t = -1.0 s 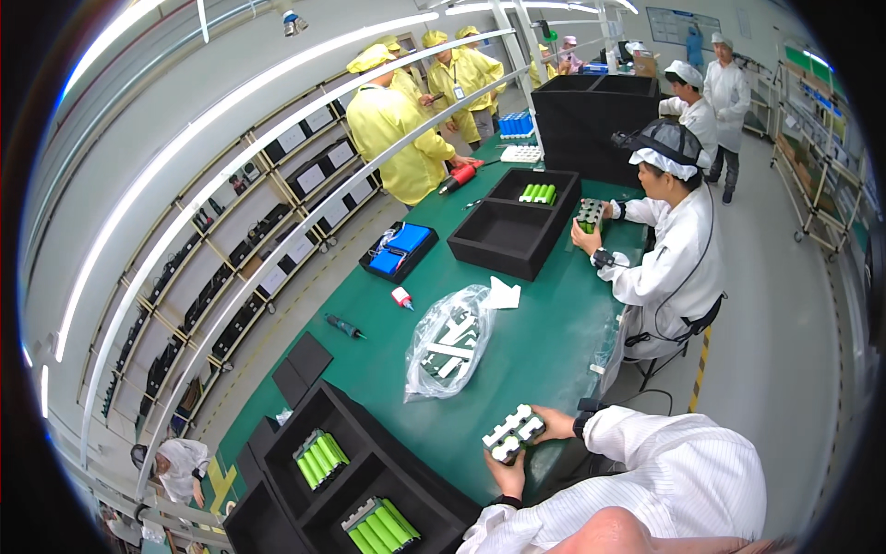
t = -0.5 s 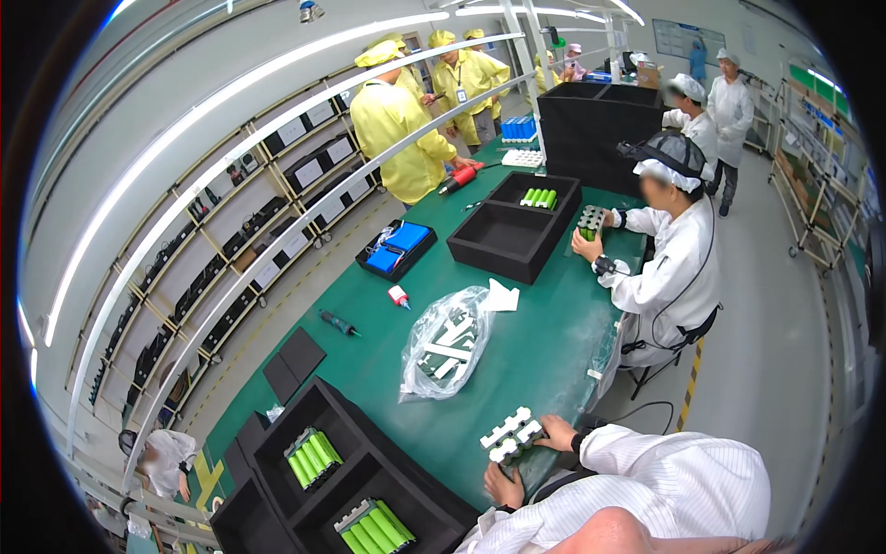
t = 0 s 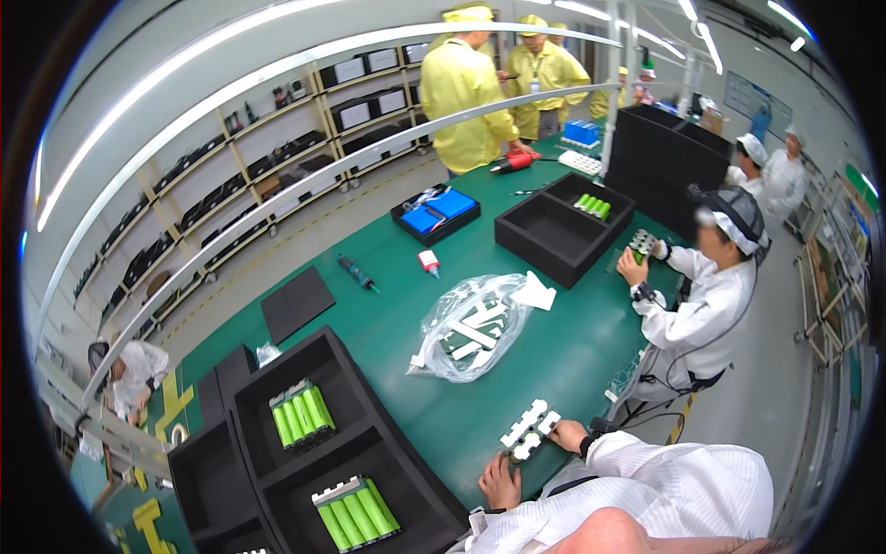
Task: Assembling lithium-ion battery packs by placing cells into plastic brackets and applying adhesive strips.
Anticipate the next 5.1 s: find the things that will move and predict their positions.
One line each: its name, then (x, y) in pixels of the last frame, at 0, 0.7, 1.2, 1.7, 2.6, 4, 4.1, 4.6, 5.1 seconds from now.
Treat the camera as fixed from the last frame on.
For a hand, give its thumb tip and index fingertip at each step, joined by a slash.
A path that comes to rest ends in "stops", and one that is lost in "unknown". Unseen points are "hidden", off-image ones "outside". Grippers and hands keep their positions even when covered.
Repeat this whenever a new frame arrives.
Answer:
green battery pack with brackets and white strips: (530, 431) (530, 431) (530, 431) (530, 431) (530, 431) (530, 431) (530, 431) (528, 404) (519, 407)
left hand: (517, 471)/(505, 458) (537, 453)/(519, 445) (537, 450)/(519, 441) (532, 446)/(514, 438) (518, 446)/(502, 437) (515, 454)/(506, 448) (500, 442)/(492, 440) (493, 417)/(489, 410) (527, 513)/(530, 517)
right hand: (545, 434)/(548, 432) (608, 414)/(608, 410) (657, 432)/(657, 433) (651, 436)/(650, 436) (637, 430)/(625, 431) (587, 338)/(590, 352) (551, 339)/(554, 352) (509, 369)/(518, 374) (504, 376)/(510, 377)

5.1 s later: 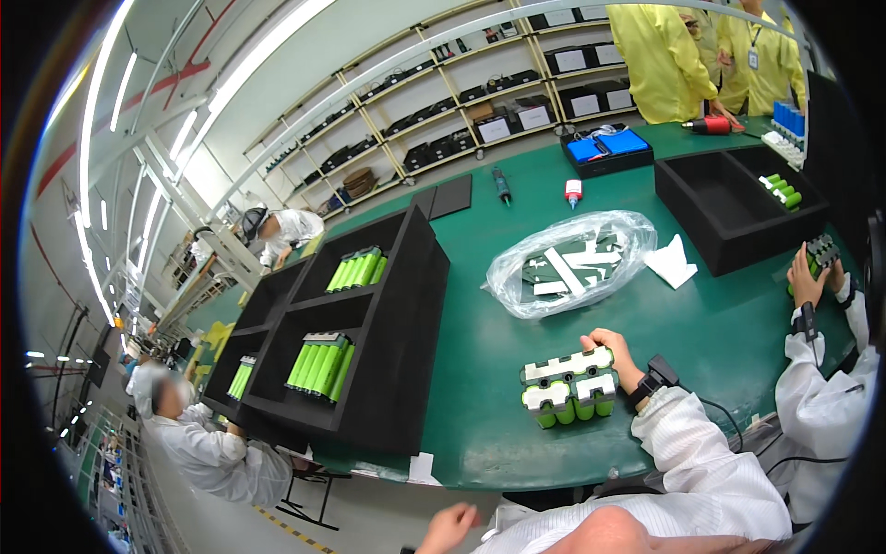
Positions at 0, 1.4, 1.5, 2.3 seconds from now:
green battery pack with brackets and white strips: (569, 386) (613, 368) (614, 368) (598, 374)
left hand: (481, 508)/(483, 515) outside outside (487, 357)/(497, 350)
right hand: (580, 341)/(590, 348) (624, 323)/(621, 313) (623, 323)/(620, 312) (604, 324)/(608, 332)

